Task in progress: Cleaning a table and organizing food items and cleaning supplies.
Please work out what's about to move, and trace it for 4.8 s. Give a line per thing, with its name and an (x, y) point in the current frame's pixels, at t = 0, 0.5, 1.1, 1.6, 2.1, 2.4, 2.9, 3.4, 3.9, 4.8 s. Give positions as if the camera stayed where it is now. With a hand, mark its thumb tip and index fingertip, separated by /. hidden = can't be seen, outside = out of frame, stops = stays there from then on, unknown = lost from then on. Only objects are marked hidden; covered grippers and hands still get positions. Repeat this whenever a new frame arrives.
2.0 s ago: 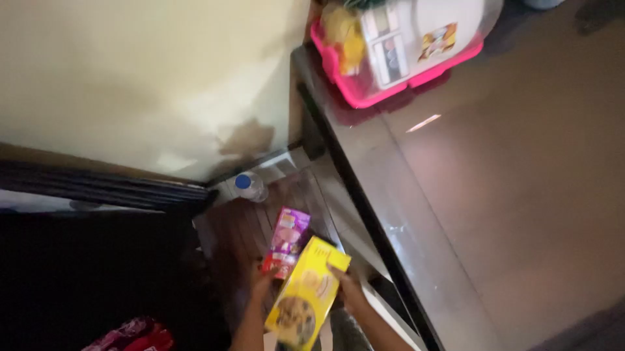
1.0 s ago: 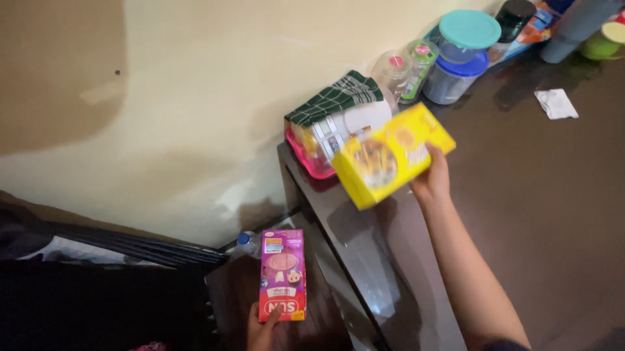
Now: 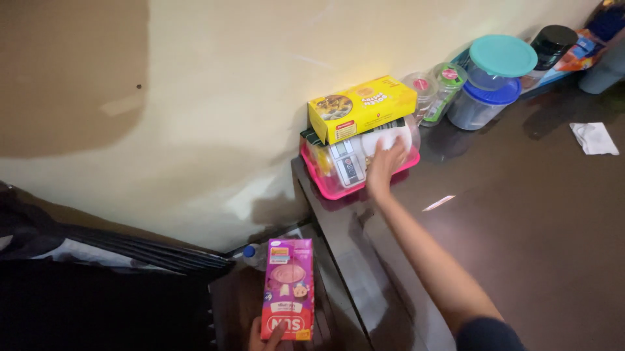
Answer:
purple and red SUN box: (289, 289) (388, 254) (488, 201) (482, 182) (472, 142) (470, 110) (480, 41) (442, 74) (432, 68) (442, 72)
left hand: (284, 321)/(276, 313) (356, 268)/(354, 264) (358, 243)/(354, 225) (358, 243)/(353, 220) (358, 243)/(354, 219) (359, 243)/(355, 219) (360, 244)/(356, 220) (359, 239)/(356, 220) (361, 240)/(357, 218) (356, 236)/(351, 213)
right hand: (381, 141)/(400, 135) (391, 264)/(388, 253) (493, 196)/(533, 180) (472, 192)/(496, 191) (454, 166)/(472, 166) (453, 137)/(469, 134) (456, 70)/(461, 73) (456, 89)/(454, 106) (432, 79)/(430, 81) (359, 237)/(357, 226)

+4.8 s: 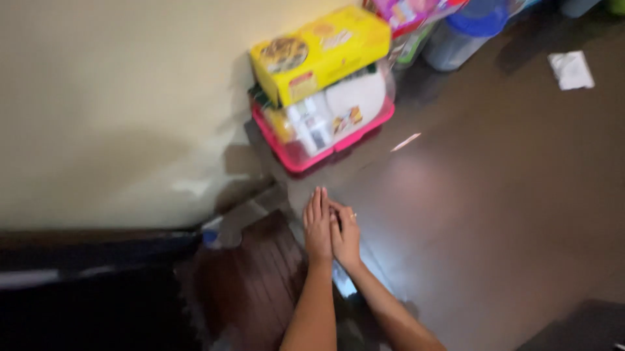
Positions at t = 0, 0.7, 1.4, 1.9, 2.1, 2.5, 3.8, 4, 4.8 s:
clear water bottle with blue cap: (221, 235) (229, 234) (293, 262) (438, 189) (468, 168) (436, 92) (409, 54) stops
left hand: (330, 213)/(323, 189) (227, 239)/(217, 215) (267, 258)/(263, 246) (371, 210)/(360, 186) (377, 220)/(369, 193) (372, 219)/(366, 192) (379, 282)/(385, 268) (377, 337)/(391, 322) outside/(607, 348)
right hand: (333, 216)/(330, 204) (309, 257)/(311, 245) (298, 284)/(310, 234) (400, 201)/(434, 189) (433, 180)/(467, 181) (413, 123)/(438, 106) (416, 317)/(411, 312) (427, 349)/(420, 342) outside

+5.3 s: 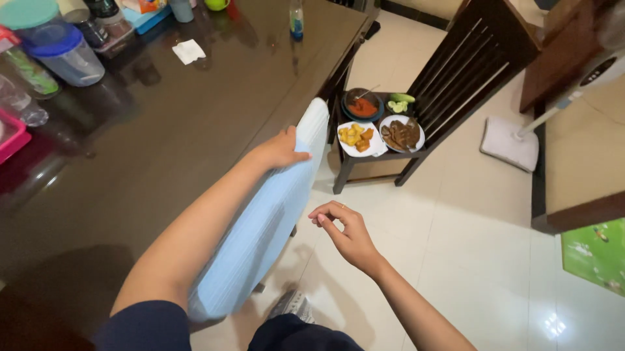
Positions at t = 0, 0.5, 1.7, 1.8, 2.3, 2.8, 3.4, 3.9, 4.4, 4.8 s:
spray bottle of cleaner: (296, 20) (296, 20) (296, 20) (296, 20) (281, 17) (236, 90) (226, 103) (201, 106) (196, 105) (195, 106)
white paper tissue: (188, 52) (188, 52) (188, 52) (188, 52) (188, 52) (188, 52) (186, 58) (241, 78) (257, 50) (253, 122)
left hand: (309, 156)/(291, 132) (326, 123)/(312, 117) (257, 132)/(250, 132) (254, 128)/(250, 131) (227, 98)/(225, 98) (234, 73)/(216, 67) (229, 100)/(208, 102) (204, 100)/(184, 105) (200, 100)/(182, 103) (199, 100)/(185, 102)
right hand: (319, 218)/(313, 220) (353, 121)/(345, 123) (288, 63)/(286, 53) (286, 41)/(295, 31) (271, 23)/(284, 11) (248, 106)/(236, 103) (195, 66)/(180, 59) (252, 71)/(239, 67) (268, 62)/(261, 55) (265, 117)/(255, 124)

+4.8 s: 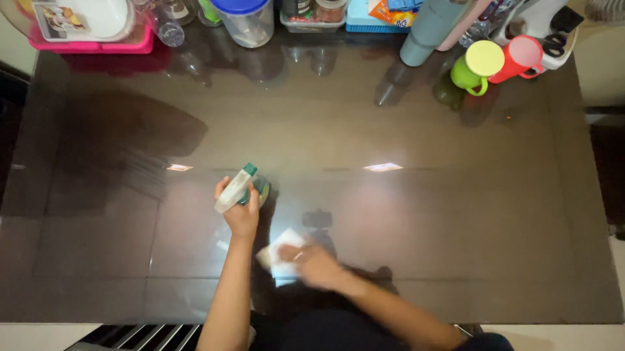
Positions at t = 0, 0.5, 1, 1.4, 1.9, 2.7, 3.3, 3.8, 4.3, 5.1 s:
spray bottle of cleaner: (243, 188) (239, 188) (239, 188) (242, 187) (271, 188) (267, 188) (258, 189) (208, 198) (147, 229) (117, 231)
white paper tissue: (281, 252) (495, 205) (280, 280) (517, 226) (266, 278) (445, 207) (431, 227) (381, 180) (231, 245) (188, 270)
left hand: (253, 188)/(235, 179) (249, 185)/(236, 179) (249, 186)/(237, 180) (251, 184)/(237, 177) (279, 188)/(270, 179) (277, 188)/(266, 178) (271, 188)/(260, 179) (226, 193)/(209, 191) (171, 216)/(152, 217) (146, 217)/(131, 220)
right hand: (294, 264)/(280, 256) (462, 203)/(471, 188) (295, 293)/(279, 284) (498, 226)/(514, 215) (279, 292)/(280, 289) (429, 221)/(447, 207) (435, 252)/(435, 225) (365, 195)/(375, 177) (250, 255)/(237, 239) (212, 292)/(191, 268)

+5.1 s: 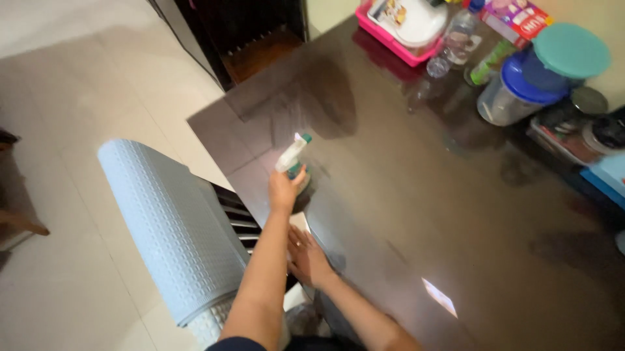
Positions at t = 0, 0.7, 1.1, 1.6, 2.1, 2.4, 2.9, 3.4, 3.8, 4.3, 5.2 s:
spray bottle of cleaner: (295, 162) (294, 157) (290, 161) (314, 164) (331, 160) (334, 158) (323, 160) (288, 157) (276, 161) (269, 161) (408, 227)
white paper tissue: (299, 226) (342, 182) (307, 238) outside (329, 223) (358, 214) outside (374, 174) (350, 180) outside outside
left hand: (306, 167)/(293, 160) (303, 164)/(290, 156) (301, 169)/(289, 159) (325, 172)/(314, 165) (340, 168)/(329, 161) (344, 167)/(333, 158) (333, 168)/(323, 157) (301, 163)/(288, 160) (289, 162)/(275, 153) (282, 161)/(265, 155) (426, 241)/(419, 224)
right hand: (290, 256)/(293, 226) (327, 198)/(345, 179) (311, 261)/(311, 242) (539, 291)/(556, 278) (310, 245)/(315, 227) (348, 231)/(355, 216) outside (347, 194)/(367, 175) (332, 203)/(342, 182) outside outside

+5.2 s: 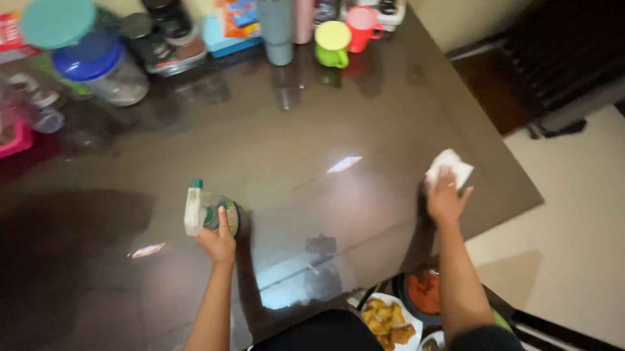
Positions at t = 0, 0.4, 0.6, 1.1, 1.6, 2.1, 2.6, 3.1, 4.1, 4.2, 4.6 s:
spray bottle of cleaner: (210, 213) (263, 195) (263, 191) (267, 186) (303, 180) (350, 176) (365, 160) (299, 177) stops
white paper tissue: (449, 171) (318, 210) (310, 241) (461, 200) (471, 197) (370, 259) (461, 174) stops
white square plate of fried food: (390, 325) (390, 325) (390, 325) (390, 325) (390, 325) (390, 325) (390, 325) (390, 325) (374, 333) (374, 333) (373, 339)
left hand: (222, 207)/(207, 205) (279, 197)/(261, 189) (280, 191)/(264, 183) (284, 188)/(270, 183) (321, 186)/(304, 174) (363, 186)/(347, 171) (380, 174)/(365, 148) (362, 267)/(365, 245) (360, 301)/(372, 298) (361, 301)/(371, 297) (366, 311)/(369, 303)
right hand: (427, 180)/(442, 165) (305, 248)/(311, 215) (306, 275)/(303, 246) (424, 209)/(448, 196) (446, 211)/(457, 195) (367, 284)/(376, 256) (467, 268)/(463, 262) outside outside outside outside

